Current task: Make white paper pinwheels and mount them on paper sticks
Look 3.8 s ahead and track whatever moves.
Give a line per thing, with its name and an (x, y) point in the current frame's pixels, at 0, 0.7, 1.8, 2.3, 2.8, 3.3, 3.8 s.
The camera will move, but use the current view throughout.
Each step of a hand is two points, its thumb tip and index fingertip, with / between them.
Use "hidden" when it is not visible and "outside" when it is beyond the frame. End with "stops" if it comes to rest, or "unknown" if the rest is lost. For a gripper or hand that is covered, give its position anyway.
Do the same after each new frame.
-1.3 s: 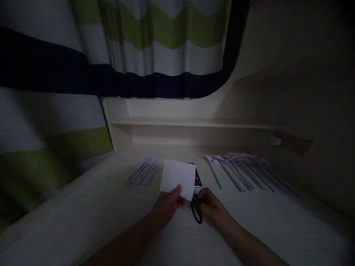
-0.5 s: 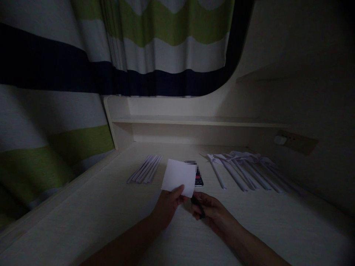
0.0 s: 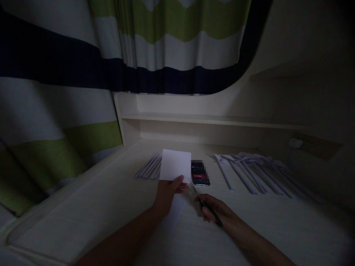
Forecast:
white paper square: (176, 166) (180, 168) (181, 168) (182, 168) (183, 169) stops
left hand: (184, 176)/(184, 179) (188, 180)/(189, 183) (189, 181)/(190, 185) (187, 180)/(190, 183) (191, 182)/(192, 184) stops

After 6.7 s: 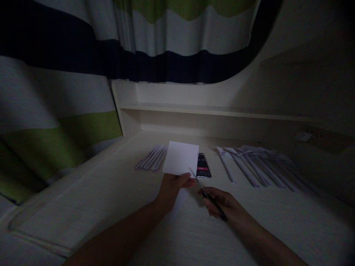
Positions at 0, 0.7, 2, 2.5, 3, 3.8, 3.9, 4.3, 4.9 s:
white paper square: (181, 159) (183, 161) (183, 164) (185, 163) (210, 187) (199, 172) (187, 162) (181, 160) (183, 162)
black-handled scissors: (206, 194) (205, 193) (206, 194) (207, 195) (237, 176) (232, 184) (224, 183) (209, 199) (210, 199)
left hand: (191, 174)/(193, 176) (193, 176)/(195, 179) (195, 177)/(197, 181) (193, 175)/(194, 177) (202, 202)/(205, 203) (204, 186)/(206, 197) (195, 176)/(197, 185) (192, 174)/(194, 178) (193, 176)/(196, 180)
right hand: (202, 200)/(197, 194) (203, 199)/(198, 192) (203, 200)/(198, 191) (202, 200)/(198, 192) (231, 173)/(221, 176) (217, 184)/(222, 177) (213, 186)/(215, 180) (200, 207)/(200, 199) (201, 203)/(201, 200)

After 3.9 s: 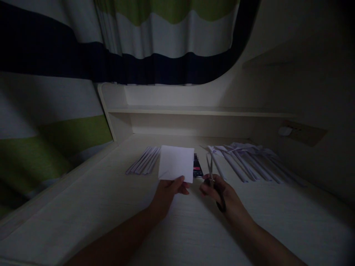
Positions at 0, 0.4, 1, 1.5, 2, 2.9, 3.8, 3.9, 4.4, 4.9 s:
white paper square: (177, 163) (171, 162) (173, 164) (173, 163) (175, 164) (178, 165) (172, 161) (174, 162) (198, 189) (196, 179)
black-handled scissors: (212, 183) (199, 199) (200, 199) (200, 198) (201, 198) (201, 198) (200, 199) (205, 188) (224, 178) (226, 181)
left hand: (185, 177)/(188, 186) (182, 175)/(184, 179) (183, 178)/(186, 181) (183, 178)/(186, 181) (185, 180)/(188, 184) (187, 183)/(191, 186) (181, 177)/(184, 180) (182, 179)/(184, 182) (189, 195)/(193, 191) (202, 197)/(203, 208)
right hand: (201, 186)/(204, 180) (190, 208)/(191, 200) (191, 204)/(192, 201) (190, 204)/(193, 203) (191, 206)/(193, 201) (191, 205)/(195, 205) (190, 206)/(193, 198) (196, 194)/(198, 188) (210, 185)/(214, 174) (210, 182)/(214, 175)

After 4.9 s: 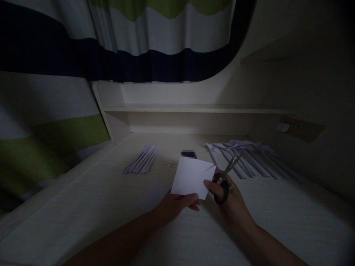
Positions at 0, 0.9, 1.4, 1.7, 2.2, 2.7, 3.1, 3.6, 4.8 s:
white paper square: (193, 177) (171, 161) (172, 161) (171, 161) (174, 163) (176, 163) (177, 163) (176, 164) (156, 161)
black-handled scissors: (223, 180) (188, 199) (188, 199) (189, 199) (190, 198) (190, 198) (191, 199) (191, 198) hidden
left hand: (199, 196)/(200, 206) (178, 174)/(183, 185) (178, 175)/(183, 183) (179, 174)/(183, 182) (180, 177)/(185, 186) (181, 178)/(186, 186) (182, 179)/(187, 188) (183, 179)/(186, 188) (156, 162)/(157, 159)
right hand: (207, 181)/(212, 174) (187, 204)/(184, 200) (188, 204)/(184, 202) (187, 204)/(187, 203) (187, 204)/(186, 199) (187, 205)/(185, 200) (187, 204)/(185, 200) (187, 202)/(191, 207) unknown

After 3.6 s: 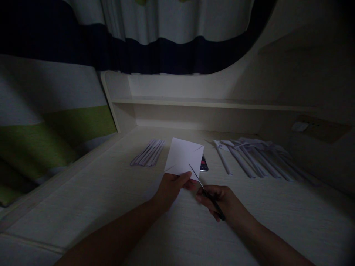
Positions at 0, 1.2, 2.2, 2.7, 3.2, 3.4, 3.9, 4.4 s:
white paper square: (184, 158) (164, 154) (189, 167) (198, 186) (200, 190) (195, 186) stops
black-handled scissors: (205, 192) hidden (216, 214) stops
left hand: (191, 173)/(194, 182) (164, 155)/(164, 152) (188, 170)/(189, 167) (195, 181)/(198, 179) (199, 188)/(203, 183) (198, 185)/(201, 179) (200, 186)/(203, 179) (199, 190)/(197, 183)

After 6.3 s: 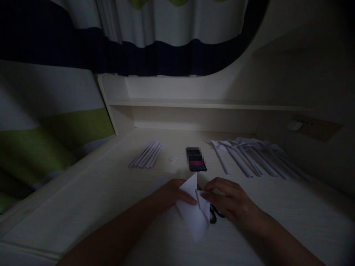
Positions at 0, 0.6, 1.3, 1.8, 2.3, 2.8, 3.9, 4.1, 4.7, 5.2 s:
white paper square: (195, 205) (196, 205) (196, 204) (195, 207) (195, 206) (200, 183) (199, 204) (198, 206) (197, 206) (197, 202)
left hand: (197, 206)/(201, 195) (197, 207)/(201, 196) (197, 204)/(202, 192) (197, 211)/(197, 194) (197, 206)/(193, 185) (199, 190)/(202, 190) (197, 205)/(198, 203) (196, 206)/(196, 204) (195, 207)/(197, 204) (196, 205)/(196, 201)
right hand: (211, 199)/(200, 198) (205, 201)/(205, 204) (204, 202)/(205, 205) (203, 199)/(202, 196) (201, 207)/(195, 205) (202, 187)/(204, 188) (210, 197)/(203, 197) (211, 202)/(200, 201) (208, 206)/(198, 207) (211, 208)/(198, 206)

